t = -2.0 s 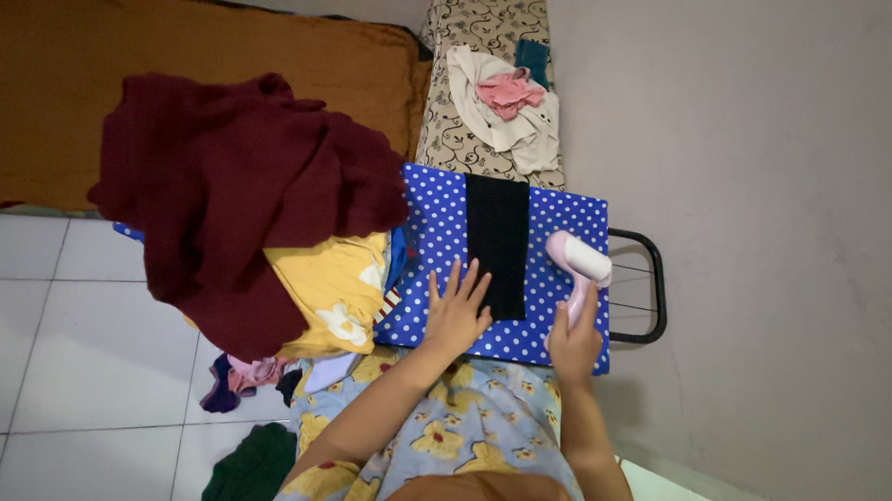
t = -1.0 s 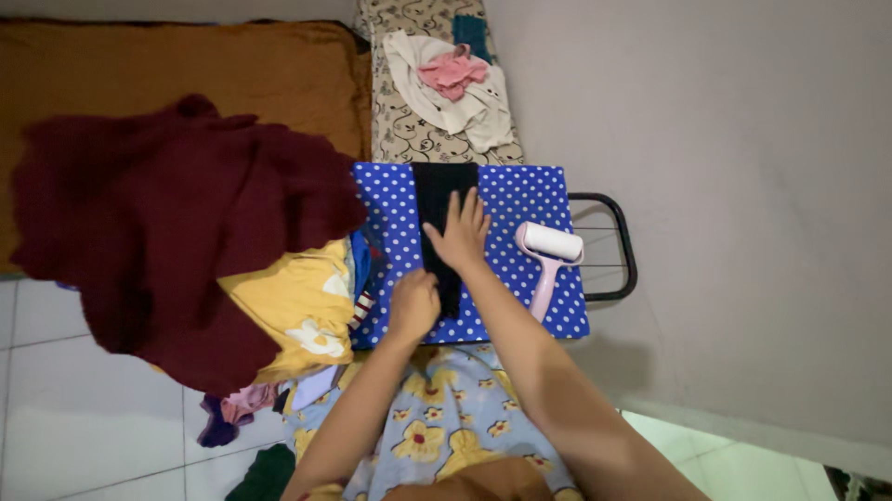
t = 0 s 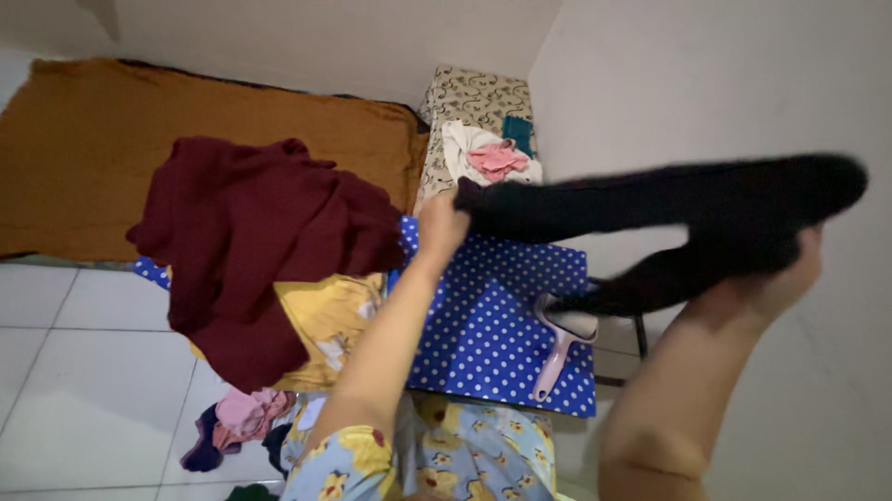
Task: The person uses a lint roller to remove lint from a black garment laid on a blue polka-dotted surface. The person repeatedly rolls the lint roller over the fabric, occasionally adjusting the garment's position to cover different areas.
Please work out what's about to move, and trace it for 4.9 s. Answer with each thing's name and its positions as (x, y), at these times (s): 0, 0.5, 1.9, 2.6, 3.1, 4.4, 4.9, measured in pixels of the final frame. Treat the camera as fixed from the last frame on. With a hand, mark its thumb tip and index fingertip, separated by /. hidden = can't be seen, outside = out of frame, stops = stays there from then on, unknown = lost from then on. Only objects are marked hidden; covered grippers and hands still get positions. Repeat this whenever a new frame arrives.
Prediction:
pink and white lint roller: (563, 338) (563, 338) (563, 338) (563, 338) (616, 354) (582, 313) (624, 329)
black garment: (690, 216) (525, 174) (543, 217) (494, 287) (500, 289) (491, 301) (512, 306)
left hand: (462, 208)/(467, 189) (521, 91)/(540, 101) (437, 210)/(439, 209) (482, 337)/(477, 324) (485, 331)/(446, 285) (474, 342)/(423, 282) (472, 350)/(441, 326)
right hand: (781, 214)/(773, 182) (543, 196)/(564, 181) (675, 231)/(685, 214) (566, 366)/(598, 339) (633, 408)/(662, 382) (587, 363)/(598, 352) (631, 377)/(641, 374)

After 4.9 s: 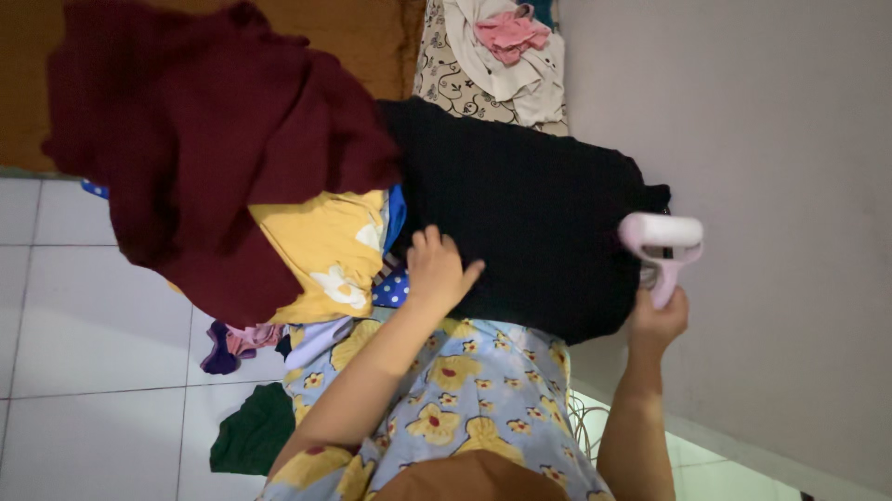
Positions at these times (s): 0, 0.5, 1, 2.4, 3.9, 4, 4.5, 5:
pink and white lint roller: (665, 253) (545, 238) (485, 196) (585, 148) (538, 146) (509, 164) (617, 204) (561, 191)
black garment: (523, 220) (519, 209) (518, 219) (516, 224) (508, 226) (506, 228) (513, 223) (512, 218)
left hand: (480, 268)/(445, 244) (471, 255)/(421, 193) (473, 261)/(437, 193) (511, 247)/(502, 204) (496, 251)/(452, 198) (493, 254)/(441, 201) (492, 249)/(438, 198) (473, 233)/(439, 194)
right hand: (645, 288)/(656, 285) (585, 274)/(585, 257) (526, 219)/(519, 197) (593, 173)/(603, 158) (543, 179)/(547, 159) (514, 192)/(510, 176) (638, 234)/(630, 218) (593, 206)/(593, 201)

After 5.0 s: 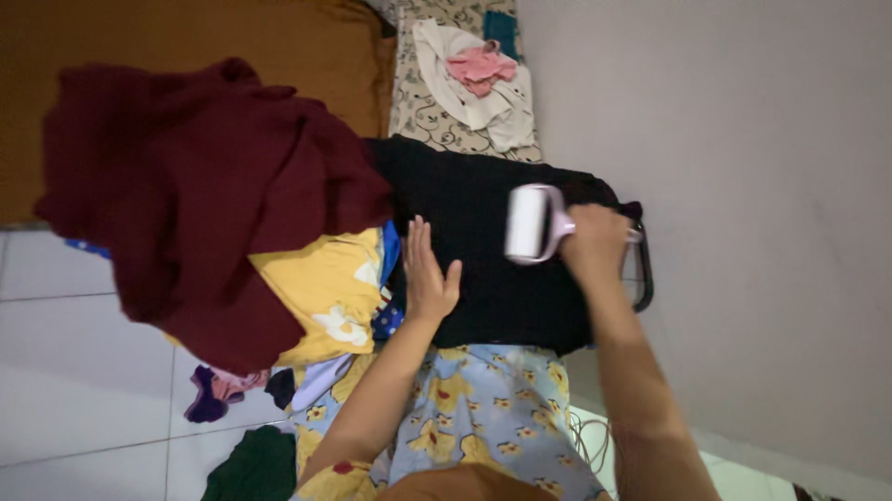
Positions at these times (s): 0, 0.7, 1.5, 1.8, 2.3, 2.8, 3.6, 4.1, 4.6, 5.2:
pink and white lint roller: (544, 224) (605, 260) (479, 234) (592, 256) (492, 225) (524, 224) (472, 196) (579, 226) (530, 205) (536, 214)
left hand: (460, 260)/(424, 224) (458, 262)/(428, 226) (446, 263)/(415, 231) stops
right hand: (573, 227)/(572, 222) (628, 261)/(626, 259) (503, 230)/(503, 224) (614, 255)/(616, 256) (519, 225)/(519, 223) (550, 222)/(551, 221) (496, 202)/(499, 197) (604, 228)/(608, 230) (555, 214)/(557, 215) (559, 223)/(563, 219)

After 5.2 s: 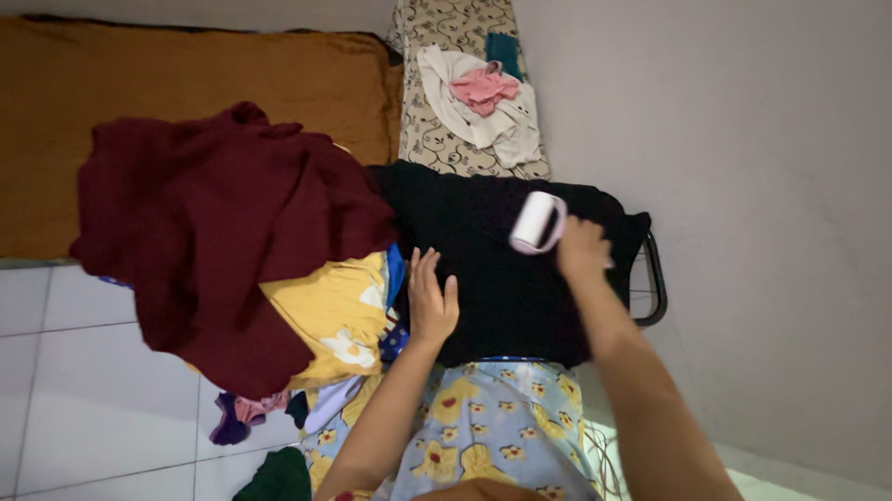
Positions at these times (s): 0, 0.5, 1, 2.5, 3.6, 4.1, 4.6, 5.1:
pink and white lint roller: (544, 225) (573, 253) (487, 250) (615, 292) (590, 287) (467, 265) (519, 294) (519, 286)
black garment: (505, 264) (514, 264) (505, 261) (490, 259) (487, 258) (502, 259) stops
left hand: (452, 276)/(436, 254) (444, 275)/(434, 252) (438, 274)/(425, 252) (435, 269)/(428, 248) (428, 276)/(428, 252) (448, 275)/(430, 253) (513, 306)/(501, 278) (524, 320)/(488, 264)
right hand: (567, 233)/(571, 229) (601, 254)/(600, 250) (513, 246)/(513, 241) (642, 294)/(642, 289) (617, 286)/(617, 284) (498, 269)/(493, 258) (512, 285)/(529, 275) (519, 286)/(536, 283)

